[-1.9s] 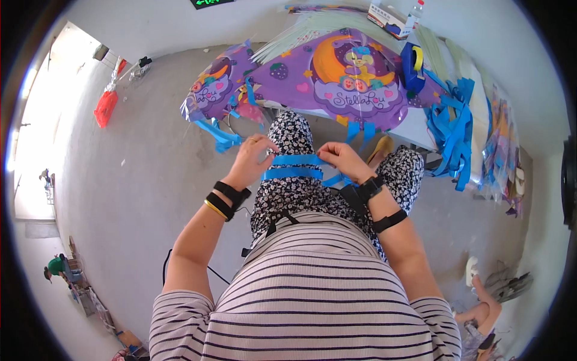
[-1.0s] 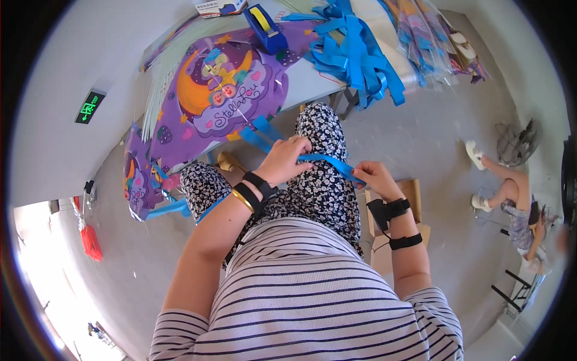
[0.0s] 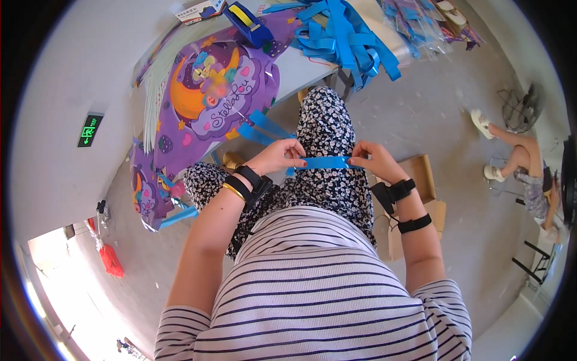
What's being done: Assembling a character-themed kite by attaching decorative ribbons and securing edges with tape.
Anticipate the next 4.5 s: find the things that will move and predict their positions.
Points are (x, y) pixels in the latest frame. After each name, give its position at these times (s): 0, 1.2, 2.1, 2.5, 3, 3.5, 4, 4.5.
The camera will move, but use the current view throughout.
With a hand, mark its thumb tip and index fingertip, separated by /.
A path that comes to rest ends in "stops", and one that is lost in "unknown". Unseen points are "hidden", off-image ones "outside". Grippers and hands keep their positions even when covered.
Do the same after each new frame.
single blue ribbon: hidden hidden (146, 122) (157, 76) (295, 108) (300, 85) (270, 38) (298, 87)
left hand: (303, 160)/(301, 160) (330, 153)/(329, 151) (88, 138)/(93, 128) (218, 89)/(218, 90) (313, 100)/(314, 101) (237, 102)/(253, 94) (251, 78)/(240, 54) (284, 89)/(281, 87)
right hand: (351, 159)/(354, 160) (347, 154)/(349, 151) (358, 164)/(359, 157) (327, 110)/(320, 103) (323, 62)/(314, 59) (323, 20)/(308, 21) (254, 56)/(245, 46) (298, 117)/(297, 111)

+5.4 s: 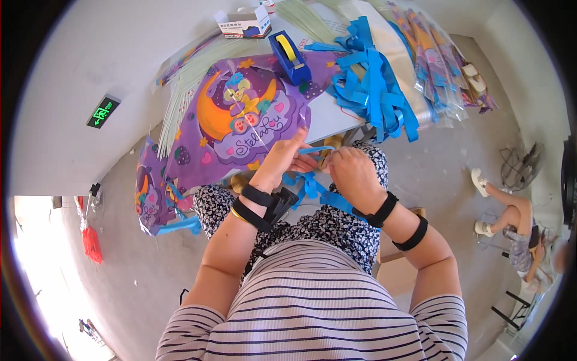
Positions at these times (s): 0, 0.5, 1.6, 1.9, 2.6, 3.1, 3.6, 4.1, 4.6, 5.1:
single blue ribbon: (316, 151) (318, 157) (321, 95) (356, 90) (350, 96) (359, 104) (365, 104) (366, 107) (350, 92) (325, 88)
left hand: (303, 129)/(312, 151) (318, 162)/(318, 158) (267, 161)/(266, 133) (257, 161)/(256, 138) (341, 87)/(331, 70) (338, 82)/(332, 70) (333, 85)/(323, 65) (317, 113)/(314, 97) (286, 101)/(269, 90) (296, 53)/(265, 60)
right hand: (329, 168)/(335, 165) (329, 155)/(324, 142) (329, 105)/(322, 101) (358, 88)/(353, 82) (350, 96)/(343, 89) (358, 93)/(353, 87) (368, 87)/(364, 81) (367, 87)/(361, 81) (346, 77)/(340, 72) (332, 85)/(333, 81)

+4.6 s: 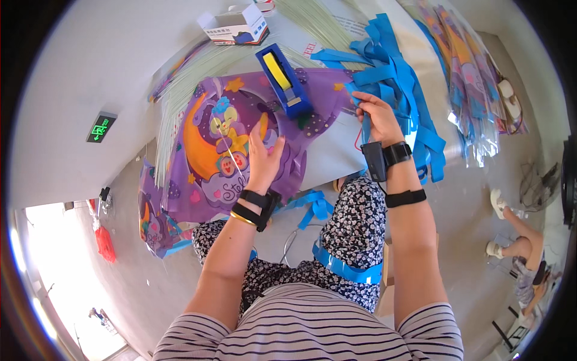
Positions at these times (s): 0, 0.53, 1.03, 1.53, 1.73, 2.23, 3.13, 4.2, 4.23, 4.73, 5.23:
purple cartoon kite: (230, 144) (230, 144) (230, 144) (235, 145) (234, 142) (237, 145) (202, 188) (210, 175) (209, 176) (201, 176) (222, 172)
blue tape dispenser: (283, 80) (290, 80) (284, 80) (334, 68) (393, 78) (415, 118) (324, 102) (317, 105) stops
single blue ribbon: (364, 122) (334, 110) (345, 161) (342, 150) (373, 162) (390, 189) (334, 165) (319, 180) (315, 179) (293, 183) (301, 186)
left hand: (283, 138)/(262, 121) (295, 69)/(259, 76) (269, 133)/(259, 117) (310, 158)/(299, 122) (301, 140)/(306, 112) (229, 150)/(238, 136) (173, 215)/(182, 207) (196, 210)/(190, 190) (195, 209)/(188, 189) (195, 198)/(179, 171) (206, 219)/(193, 197)
right hand: (360, 103)/(353, 94) (343, 109)/(345, 101) (282, 116)/(311, 100) (350, 105)/(351, 103) (407, 122)/(407, 119) (424, 168)/(421, 160) (330, 131)/(350, 122) (316, 179)/(318, 171) (312, 181)/(314, 172) (290, 187)/(290, 172) (296, 187)/(298, 177)

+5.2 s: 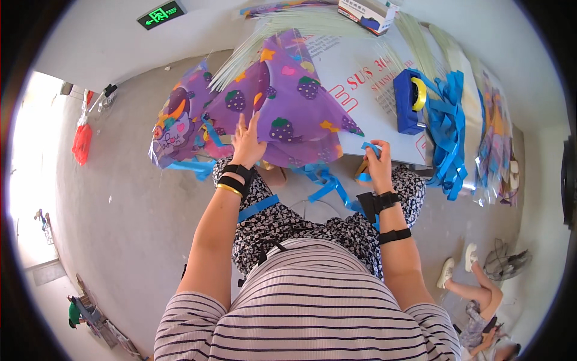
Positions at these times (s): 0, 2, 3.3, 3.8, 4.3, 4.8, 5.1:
single blue ribbon: (371, 150) (340, 148) hidden (338, 145) stops
left hand: (256, 142)/(255, 113) (325, 155)/(340, 130) unknown
right hand: (368, 149)/(371, 142) (344, 142)/(342, 139) (424, 121)/(424, 119) (420, 117)/(419, 120) (414, 127)/(420, 126) (413, 134)/(420, 133) (411, 135)/(416, 136)

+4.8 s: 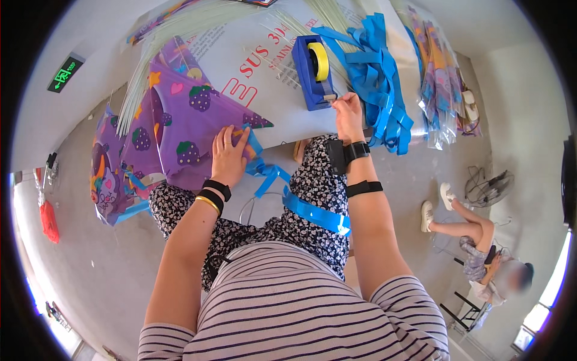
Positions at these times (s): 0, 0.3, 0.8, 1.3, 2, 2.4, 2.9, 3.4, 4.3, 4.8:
right hand: (335, 101)/(343, 97) (333, 103)/(340, 102) (332, 106)/(329, 109) (255, 115)/(257, 113) (250, 118)/(253, 120) (251, 118)/(254, 118) (251, 116)/(254, 117) (253, 117)/(252, 117) (250, 113)/(247, 114) (251, 119)/(249, 120)

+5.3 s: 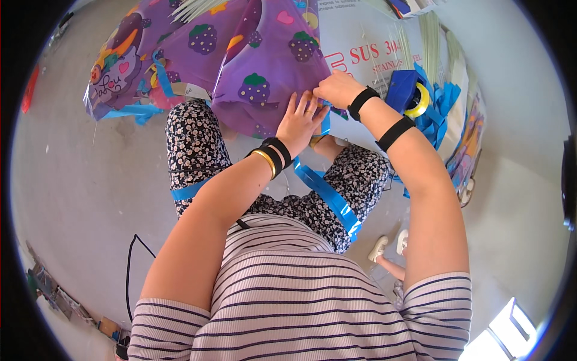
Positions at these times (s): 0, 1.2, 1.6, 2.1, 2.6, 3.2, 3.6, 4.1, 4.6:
purple cartoon kite: (272, 65) (275, 57) (274, 57) (298, 53) (420, 43) (546, 92) (228, 51) (193, 106) (202, 93)
single blue ribbon: (325, 125) (326, 119) (321, 113) (338, 113) (401, 128) (426, 162) (380, 186) (318, 117) (330, 95)
left hand: (311, 124)/(329, 106) (304, 121)/(321, 96) (221, 86)/(208, 67) (256, 90)/(242, 54) (319, 73)/(317, 23) (70, 215)/(42, 225) (133, 173)/(130, 180) (155, 198)/(147, 190) (149, 121)/(155, 125)
right hand: (326, 96)/(325, 97) (344, 108)/(349, 105) (327, 95)/(332, 93) (349, 73)/(348, 74) (521, 101)/(512, 89) (542, 145)/(538, 129) (463, 43)/(442, 20) (306, 84)/(302, 83) (322, 60)/(323, 55)

